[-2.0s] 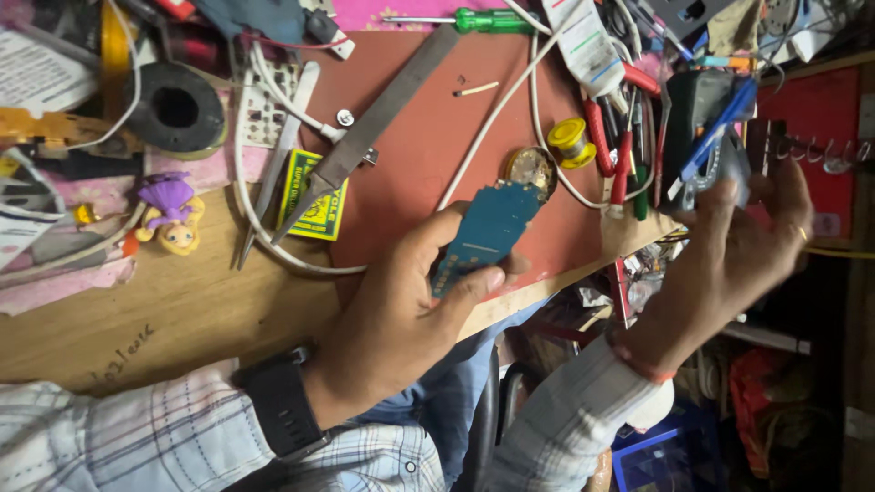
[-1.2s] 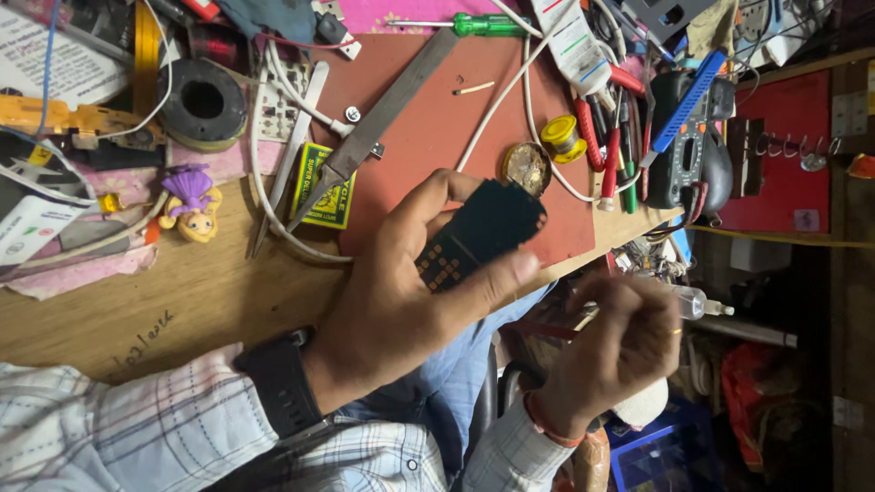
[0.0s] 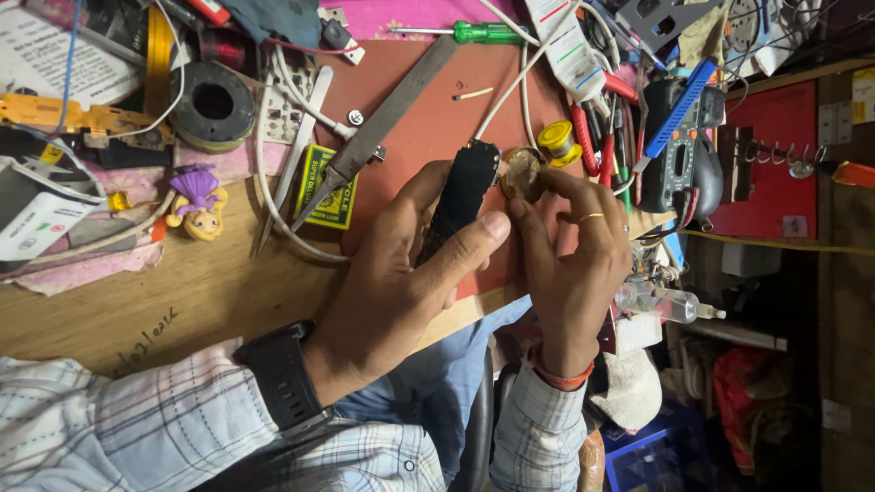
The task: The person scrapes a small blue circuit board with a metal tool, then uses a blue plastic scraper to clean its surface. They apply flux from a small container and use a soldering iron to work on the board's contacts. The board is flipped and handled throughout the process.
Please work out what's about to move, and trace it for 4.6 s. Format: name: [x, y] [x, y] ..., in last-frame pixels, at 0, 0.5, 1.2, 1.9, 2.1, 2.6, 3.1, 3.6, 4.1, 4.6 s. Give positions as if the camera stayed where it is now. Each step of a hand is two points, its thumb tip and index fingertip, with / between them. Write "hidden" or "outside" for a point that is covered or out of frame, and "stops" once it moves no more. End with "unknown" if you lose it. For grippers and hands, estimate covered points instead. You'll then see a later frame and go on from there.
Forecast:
small blue circuit board: [461, 204] [464, 205] [465, 209] [469, 213] [473, 215] [469, 199] [470, 209] [486, 243] [476, 242] [472, 242]
left hand: [498, 225]/[504, 196] [500, 223]/[511, 196] [501, 230]/[514, 199] [505, 233]/[517, 202] [505, 237]/[520, 202] [505, 228]/[479, 148] [501, 242]/[476, 162] [468, 280]/[495, 208] [463, 278]/[484, 217] [453, 276]/[481, 216]
right hand: [517, 199]/[545, 171] [520, 202]/[545, 170] [522, 204]/[551, 162] [520, 201]/[538, 169] [521, 200]/[550, 159] [522, 207]/[552, 161] [525, 201]/[543, 169] [568, 262]/[595, 213] [489, 285]/[511, 247] [478, 294]/[488, 237]

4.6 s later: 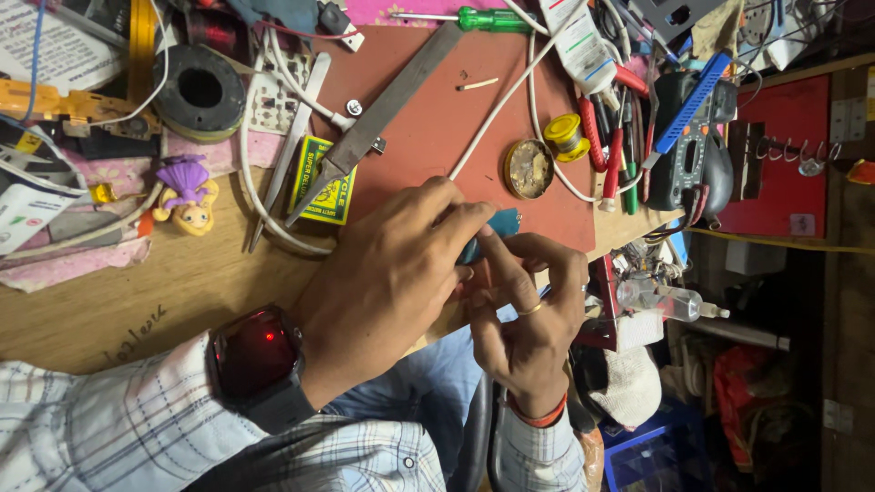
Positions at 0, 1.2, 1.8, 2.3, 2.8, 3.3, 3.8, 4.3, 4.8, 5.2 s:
right hand: [480, 292]/[491, 233] [528, 201]/[551, 163] [557, 249]/[590, 216] [480, 280]/[506, 242] [473, 288]/[484, 245] [482, 298]/[493, 235] [501, 322]/[490, 255] [501, 303]/[495, 224] [511, 320]/[492, 244] [504, 293]/[497, 218]

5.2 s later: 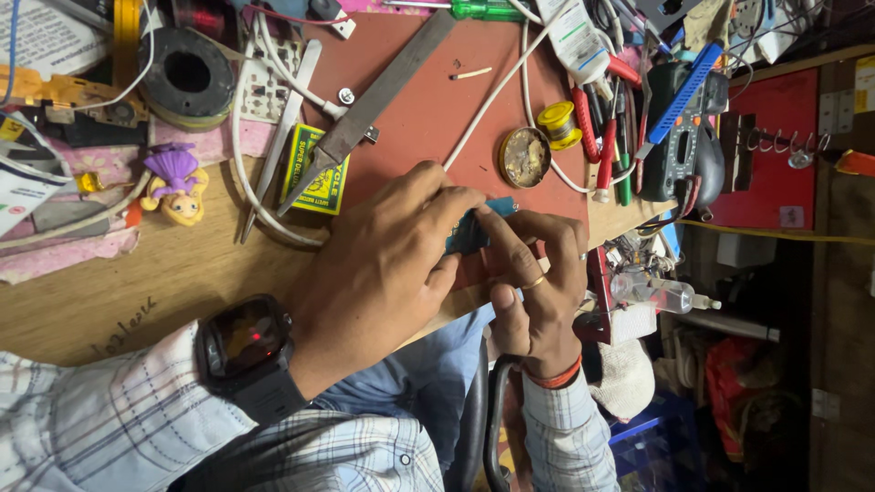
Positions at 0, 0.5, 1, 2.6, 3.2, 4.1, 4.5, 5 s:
small blue circuit board: [465, 230] [466, 228] [464, 227] [495, 248] [457, 134] [466, 120] stops
orange and yellow soldering iron: [846, 163] [846, 163] [846, 163] hidden [646, 254] [580, 259] [576, 256] [572, 250]
left hand: [454, 263]/[474, 193] [457, 261]/[475, 199] [455, 258]/[473, 192] [499, 276]/[498, 207] [433, 172]/[461, 94] [443, 136]/[442, 111] [441, 140]/[436, 124] [445, 136]/[443, 112]
right hand: [499, 284]/[491, 209] [500, 303]/[485, 233] [492, 291]/[483, 229] [870, 393]/outside [648, 294]/[660, 276] [604, 314]/[612, 297] [601, 311]/[607, 296] [594, 306]/[600, 294]

